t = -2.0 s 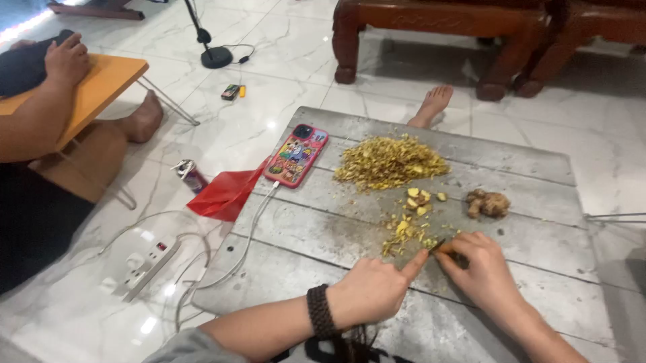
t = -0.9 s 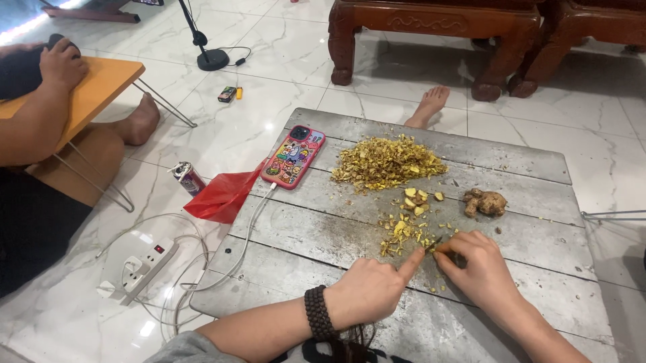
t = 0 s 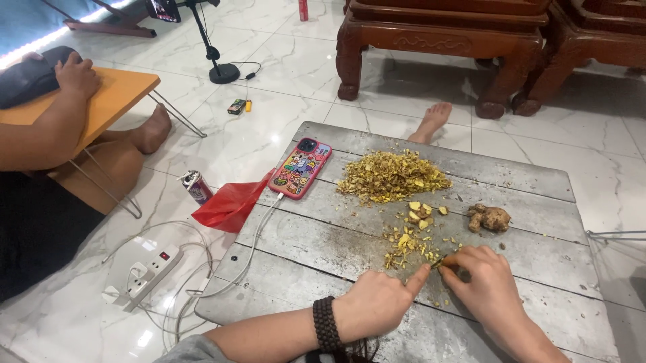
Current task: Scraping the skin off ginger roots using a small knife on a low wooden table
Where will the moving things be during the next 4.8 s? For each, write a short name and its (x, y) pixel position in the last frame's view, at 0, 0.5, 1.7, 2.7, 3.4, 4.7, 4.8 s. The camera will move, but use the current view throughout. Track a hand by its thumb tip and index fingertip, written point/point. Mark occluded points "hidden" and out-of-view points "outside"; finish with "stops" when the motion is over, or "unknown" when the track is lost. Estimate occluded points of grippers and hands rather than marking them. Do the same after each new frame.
small knife with yellow handle: (432, 265) (430, 267) (432, 266) (433, 265) (434, 267) (407, 247) (414, 245)
small bunch of chopped ginger bits: (407, 245) (407, 245) (407, 245) (407, 245) (407, 245) (417, 252) (418, 254)
left hand: (399, 299)/(421, 261) (399, 301)/(420, 262) (405, 297)/(424, 260) (409, 297)/(426, 259) (402, 303)/(425, 263) (382, 266)/(397, 246) (384, 265)/(403, 242)
right hand: (444, 275)/(447, 266) (443, 275)/(446, 264) (445, 278)/(445, 275) (447, 277)/(445, 273) (449, 276)/(448, 277) (439, 262)/(437, 254) (442, 261)/(440, 256)

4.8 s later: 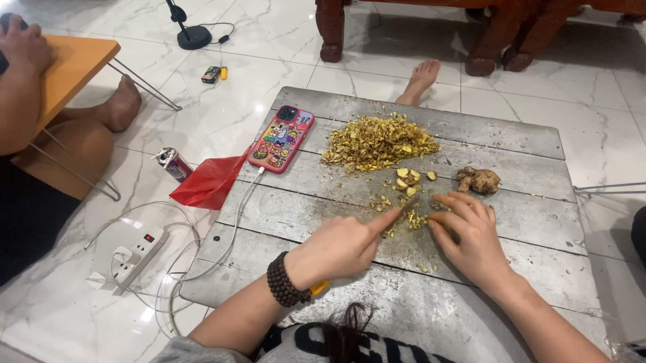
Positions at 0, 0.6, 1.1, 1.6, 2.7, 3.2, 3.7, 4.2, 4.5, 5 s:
small knife with yellow handle: (400, 210) (388, 219) (398, 223) (378, 192) (401, 226) (401, 217) stops
small bunch of chopped ginger bits: (404, 219) (405, 223) (409, 218) (381, 188) (357, 191) stops
thin strip of peeled ginger: hidden hidden hidden (435, 213) (425, 226) stops
left hand: (368, 232)/(388, 207) (365, 235)/(376, 216) (375, 238)/(386, 218) (355, 217)/(381, 192) (374, 237)/(392, 222) (376, 233)/(390, 216) (375, 238)/(393, 210) (371, 235)/(390, 209) (373, 238)/(389, 209) (367, 241)/(389, 210)
right hand: (429, 224)/(428, 219) (424, 233)/(418, 224) (429, 239)/(435, 237) (444, 217)/(440, 213) (428, 234)/(427, 223) (431, 236)/(425, 218) (431, 230)/(426, 208) (432, 227)/(429, 210) (430, 229)/(429, 220) (437, 225)/(438, 219)

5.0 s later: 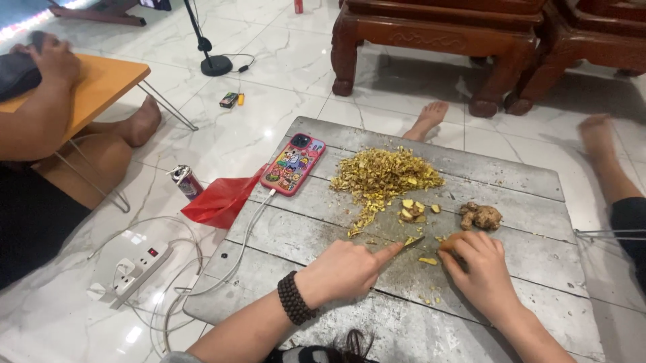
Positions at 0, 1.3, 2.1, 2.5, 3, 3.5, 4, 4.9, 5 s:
small knife with yellow handle: (406, 246) (413, 255) (413, 251) (412, 253) (416, 254) (416, 251) stops
left hand: (373, 268)/(396, 239) (382, 277)/(407, 246) (379, 277)/(404, 251) (384, 269)/(402, 254) (388, 275)/(409, 256) (394, 278)/(411, 244) (380, 277)/(406, 240) (392, 275)/(411, 246) (394, 274)/(414, 244)
right hand: (441, 258)/(442, 252) (437, 265)/(438, 259) (436, 262)/(432, 257) (431, 264)/(431, 259) stops

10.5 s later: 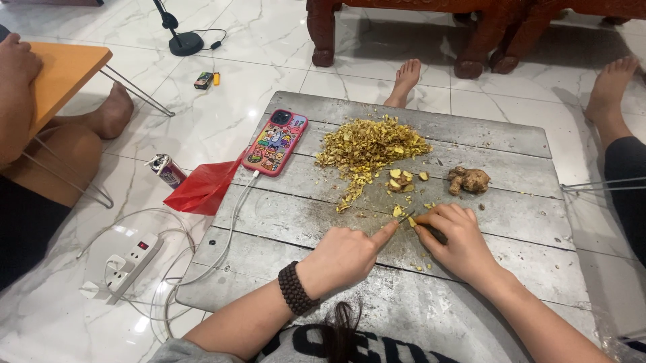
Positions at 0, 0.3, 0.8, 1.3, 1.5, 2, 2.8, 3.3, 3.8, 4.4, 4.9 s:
left hand: (372, 240)/(388, 225) (371, 240)/(388, 224) (373, 249)/(393, 215) stops

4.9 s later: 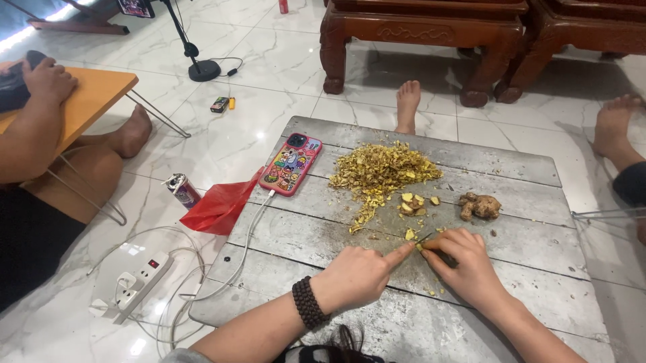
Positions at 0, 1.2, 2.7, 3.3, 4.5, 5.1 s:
small knife with yellow handle: (417, 242) (411, 249) (412, 255) (403, 262) (410, 259) (411, 246)
left hand: (386, 269)/(408, 238) (387, 264)/(393, 250) (385, 288)/(405, 253) (374, 297)/(393, 261) (379, 293)/(401, 258) (378, 278)/(404, 239)

